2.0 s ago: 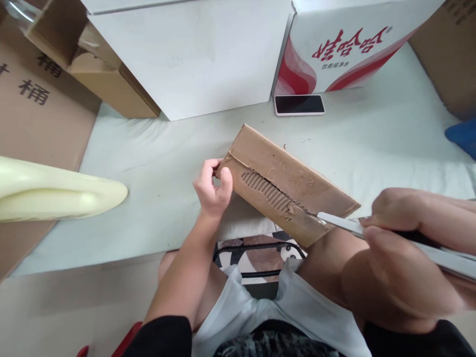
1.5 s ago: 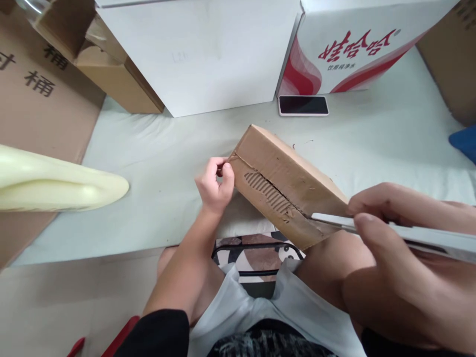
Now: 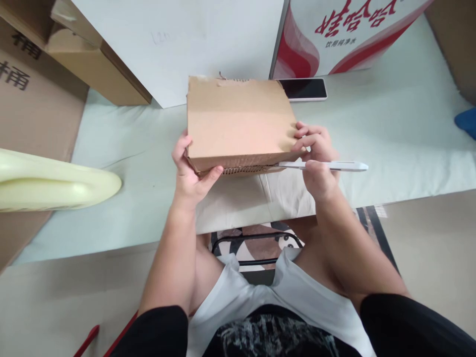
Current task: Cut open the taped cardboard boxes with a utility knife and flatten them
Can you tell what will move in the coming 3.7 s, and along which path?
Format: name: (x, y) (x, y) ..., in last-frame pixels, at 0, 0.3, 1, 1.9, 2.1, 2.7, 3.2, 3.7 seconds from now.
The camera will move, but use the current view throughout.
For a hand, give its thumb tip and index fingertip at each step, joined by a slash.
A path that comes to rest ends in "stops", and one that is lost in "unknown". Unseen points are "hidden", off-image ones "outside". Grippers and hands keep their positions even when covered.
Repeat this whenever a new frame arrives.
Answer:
small brown taped cardboard box: (242, 127) (241, 127) (225, 121) (224, 123) (224, 123) (220, 125) (221, 124) (229, 123)
white utility knife: (326, 166) (324, 166) (301, 156) (307, 159) (307, 158) (310, 158) (328, 158) (326, 149)
right hand: (305, 159)/(290, 154) (298, 154)/(288, 156) (284, 152)/(282, 137) (298, 148)/(288, 156) (299, 149)/(291, 154) (302, 149)/(299, 154) (317, 144)/(317, 150) (310, 131)/(307, 134)

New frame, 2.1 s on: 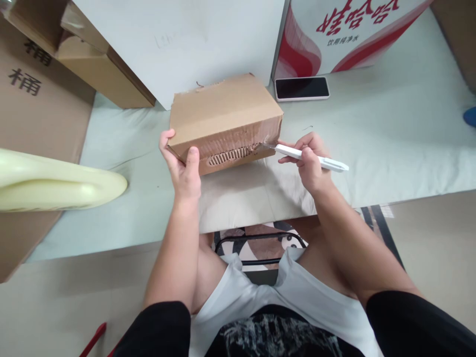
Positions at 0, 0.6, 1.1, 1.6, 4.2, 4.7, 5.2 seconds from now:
small brown taped cardboard box: (225, 123) (222, 125) (223, 125) (230, 123) (234, 161) (237, 154) (240, 155)
white utility knife: (309, 157) (312, 157) (330, 156) (328, 147) (309, 154) (327, 142) (334, 142)
left hand: (193, 150)/(173, 128) (190, 151)/(168, 135) (189, 150)/(166, 134) (205, 162)/(175, 131) unknown
right hand: (301, 147)/(292, 153) (304, 148)/(301, 153) (318, 142)/(319, 148) (312, 129)/(309, 133) (289, 168)/(294, 148) (300, 140)/(321, 135) (307, 133)/(327, 134)

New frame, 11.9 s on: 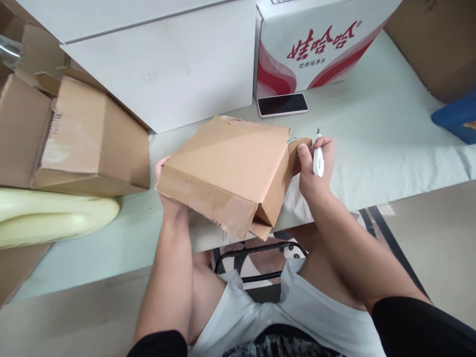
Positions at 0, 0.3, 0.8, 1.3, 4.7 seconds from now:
small brown taped cardboard box: (227, 173) (241, 161) (240, 155) (239, 153) (218, 178)
white utility knife: (318, 159) (329, 156) (330, 156) (327, 157) (297, 162)
left hand: (183, 165)/(174, 159) (180, 162)/(175, 165) (196, 174)/(195, 178) (202, 174)/(199, 167) (159, 159)/(166, 158)
right hand: (299, 144)/(313, 150) (322, 140)/(325, 147) (323, 140)/(326, 147) (317, 141)/(323, 148) (279, 162)/(291, 157)

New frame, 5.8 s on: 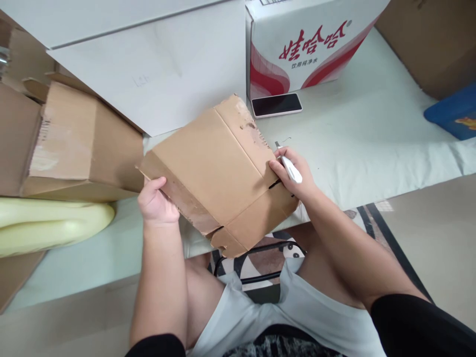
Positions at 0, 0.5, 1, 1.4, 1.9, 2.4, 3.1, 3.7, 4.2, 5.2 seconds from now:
small brown taped cardboard box: (217, 177) (220, 167) (218, 171) (217, 177) (223, 179) (200, 164) (203, 138) (178, 121) (195, 122) (220, 141)
white utility knife: (289, 167) (294, 164) (291, 165) (281, 170) (280, 169) (277, 171) (287, 166) (300, 164) (300, 170) (308, 165)
left hand: (166, 178)/(157, 156) (174, 173)/(165, 158) (175, 173)/(166, 163) (170, 174)/(165, 168) unknown
right hand: (267, 162)/(275, 162) (272, 156)/(284, 161) (273, 161)/(280, 161) (266, 167)/(271, 166) (265, 167)/(271, 165) (260, 173)/(264, 165) (266, 161)/(271, 162) (274, 153)/(275, 159) (272, 162)/(269, 162) (283, 147)/(286, 153)

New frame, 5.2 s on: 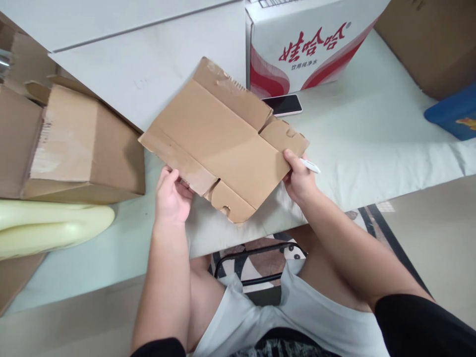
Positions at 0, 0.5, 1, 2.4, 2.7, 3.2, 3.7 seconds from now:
small brown taped cardboard box: (221, 142) (220, 141) (228, 154) (229, 165) stops
white utility knife: (309, 166) (302, 159) (308, 162) (263, 180) stops
left hand: (179, 168)/(175, 171) (188, 170)/(181, 169) (198, 172)/(192, 170) (198, 171)/(198, 169) (208, 176)/(202, 161) (209, 179)/(204, 168) (208, 179)/(202, 167)
right hand: (284, 148)/(287, 153) (282, 152)/(289, 152) (286, 153)/(298, 156) (256, 185)/(254, 183) stops

